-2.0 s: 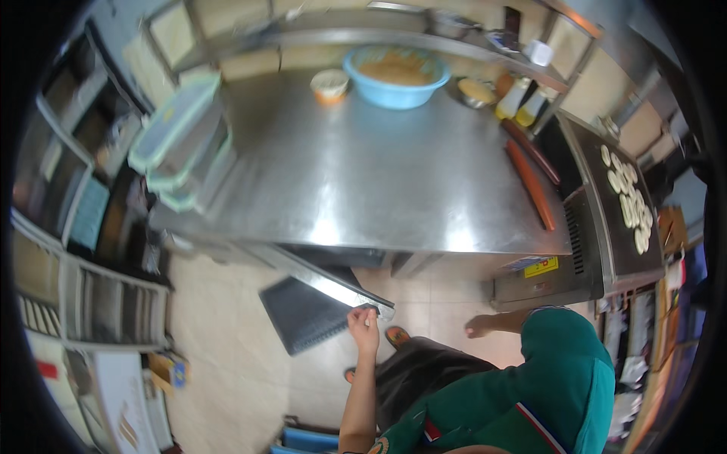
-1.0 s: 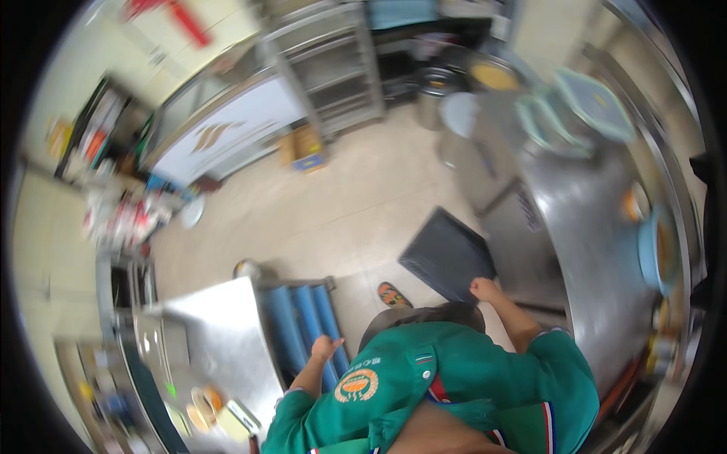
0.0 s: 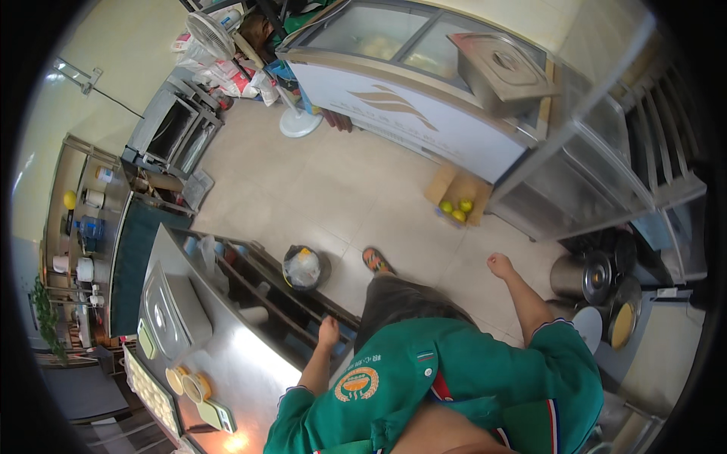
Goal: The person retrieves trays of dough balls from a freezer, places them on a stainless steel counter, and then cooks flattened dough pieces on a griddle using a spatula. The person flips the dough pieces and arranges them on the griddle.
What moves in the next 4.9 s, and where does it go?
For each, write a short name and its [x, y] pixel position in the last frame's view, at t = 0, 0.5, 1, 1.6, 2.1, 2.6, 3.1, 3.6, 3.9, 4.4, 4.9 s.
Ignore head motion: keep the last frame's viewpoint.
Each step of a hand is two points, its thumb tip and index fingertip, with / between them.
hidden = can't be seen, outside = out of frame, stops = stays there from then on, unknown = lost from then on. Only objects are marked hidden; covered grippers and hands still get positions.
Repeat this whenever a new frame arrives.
left hand: [336, 320]/[335, 321] [289, 209]/[288, 208] [309, 64]/[311, 64] [337, 12]/[342, 11] [358, 12]/[368, 19] [360, 38]/[369, 48] [360, 55]/[360, 60] [351, 87]/[354, 95] [350, 133]/[345, 140] [328, 243]/[319, 247] [412, 352]/[396, 357]
right hand: [487, 260]/[488, 260] [422, 194]/[424, 195] [358, 53]/[358, 52] [344, 8]/[344, 4] [361, 23]/[364, 21] [363, 46]/[362, 49] [345, 55]/[347, 53] [335, 88]/[333, 88] [336, 129]/[335, 132] [313, 223]/[302, 225] [334, 324]/[329, 321]

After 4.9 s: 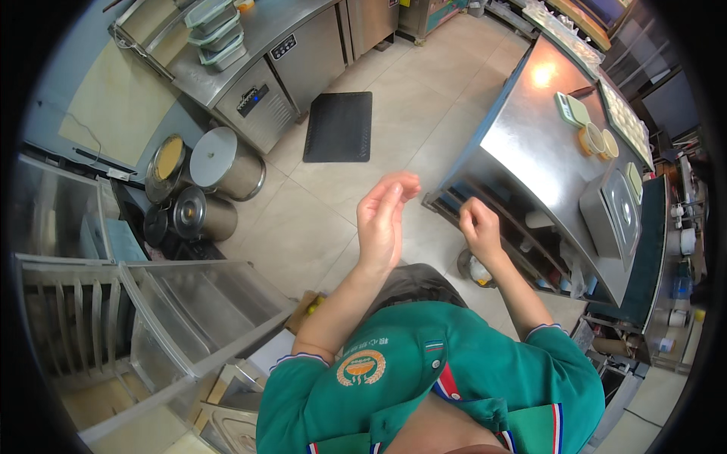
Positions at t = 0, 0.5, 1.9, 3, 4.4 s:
left hand: [398, 187]/[412, 184] [393, 76]/[394, 76] [441, 22]/[439, 22] [504, 5]/[511, 1] [511, 17]/[512, 17]
right hand: [463, 214]/[467, 217] [462, 229]/[462, 226] [540, 70]/[544, 70] [569, 61]/[574, 60] [602, 116]/[600, 121]

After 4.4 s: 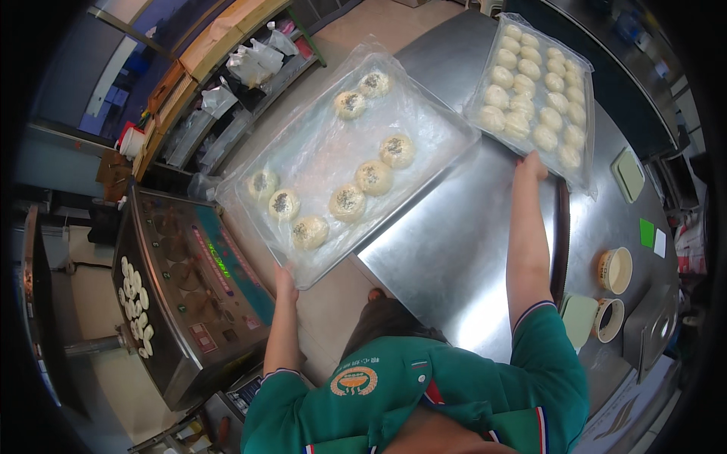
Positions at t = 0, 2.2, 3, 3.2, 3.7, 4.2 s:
wrapped tray of two dozen white buns: [536, 99] [446, 182] [433, 432] [461, 429] [509, 447] [536, 447]
wrapped tray of seed-topped buns: [344, 168] [333, 151] hidden hidden hidden hidden
left hand: [291, 262]/[285, 249] [394, 132]/[405, 129] [550, 358]/[544, 347] [565, 373]/[556, 362] [581, 411]/[577, 398] [603, 408]/[598, 397]
right hand: [533, 148]/[533, 153] [432, 308]/[451, 296] outside outside/[387, 447] outside outside

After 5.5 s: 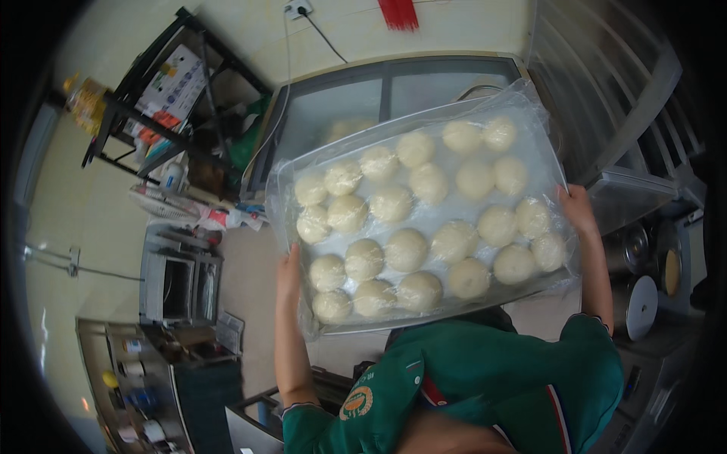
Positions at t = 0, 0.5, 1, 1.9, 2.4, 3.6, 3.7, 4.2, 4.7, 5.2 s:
wrapped tray of two dozen white buns: [423, 218] [437, 278] [497, 287] [547, 282] stops
wrapped tray of white and purple buns: [352, 129] [352, 129] [352, 129] [352, 129] [352, 129] [395, 237] [392, 231] [293, 201] [196, 186] [296, 446]
sliding glass freezer lid: [329, 111] [329, 111] [329, 111] [359, 213] [380, 220] [465, 233] stops
left hand: [293, 244]/[301, 246] [300, 210]/[309, 211] [421, 151]/[434, 152] [301, 194]/[286, 185] [333, 200]/[326, 201] [354, 234]/[355, 231] [349, 233]/[353, 229] [237, 212]/[247, 197] [121, 252]/[120, 238] [263, 214]/[272, 206]
right hand: [557, 187]/[556, 198] [582, 323]/[575, 336] [574, 403]/[569, 404] [424, 391]/[426, 389] [400, 373]/[400, 372] [389, 302]/[390, 308] [398, 304]/[396, 310] [365, 270]/[352, 261] [261, 239]/[265, 221] outside

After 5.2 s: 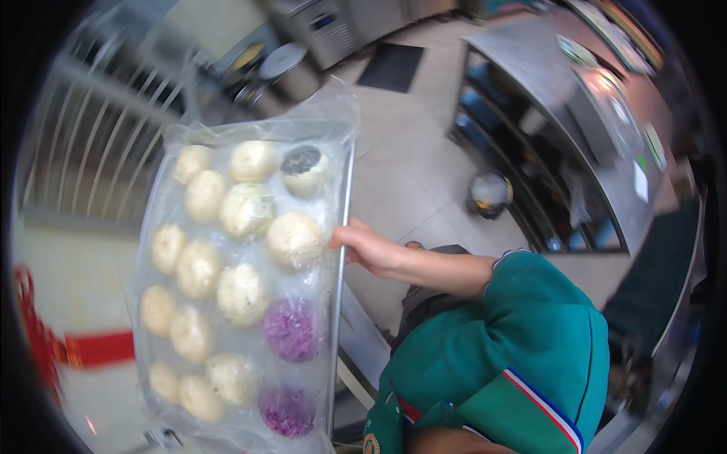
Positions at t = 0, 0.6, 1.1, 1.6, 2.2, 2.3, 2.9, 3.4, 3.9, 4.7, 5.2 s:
wrapped tray of white and purple buns: [244, 278] [457, 102] [501, 66] [518, 56] stops
wrapped tray of large white buns: [302, 346] [302, 346] [302, 346] [302, 346] [302, 346] [302, 346] [311, 334] [290, 419] [212, 442] [328, 43] outside
left hand: [263, 419]/[259, 417] [372, 146]/[372, 138] [466, 84]/[464, 89] [373, 239]/[357, 229] [340, 369]/[344, 369] [348, 363]/[353, 366] [350, 365]/[349, 365] outside outside [224, 163]/[227, 160] [277, 32]/[283, 33]
right hand: [328, 242]/[314, 233] [540, 114]/[529, 113] [528, 127]/[518, 127] [427, 188]/[423, 196] [310, 331]/[309, 329] [312, 318]/[311, 314] [320, 269]/[331, 265] [318, 343]/[329, 357] [241, 405]/[237, 407] [419, 49]/[407, 51] [418, 12]/[411, 15]

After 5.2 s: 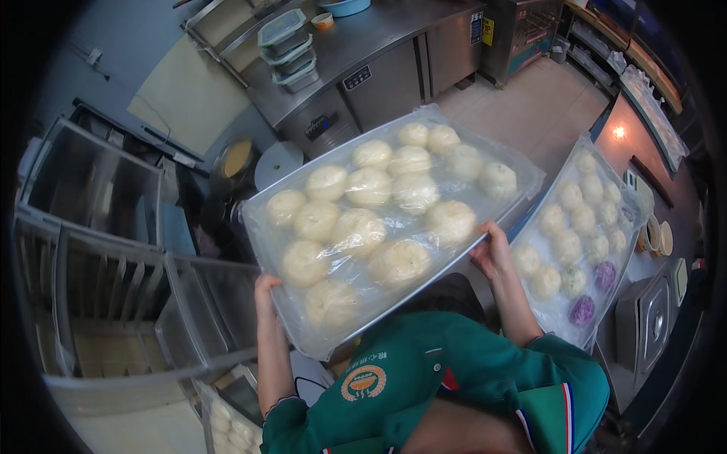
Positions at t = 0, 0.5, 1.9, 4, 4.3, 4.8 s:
wrapped tray of large white buns: [381, 221] [424, 104] [388, 18] stops
left hand: [274, 280]/[281, 271] [336, 118]/[345, 117] [436, 52]/[444, 50] [620, 77]/[614, 78] [614, 76]/[616, 81] [628, 72]/[630, 78]
right hand: [480, 228]/[467, 223] [493, 123]/[485, 123] [462, 103]/[463, 107] [652, 146]/[647, 149] [632, 121]/[626, 121] [617, 108]/[617, 113]

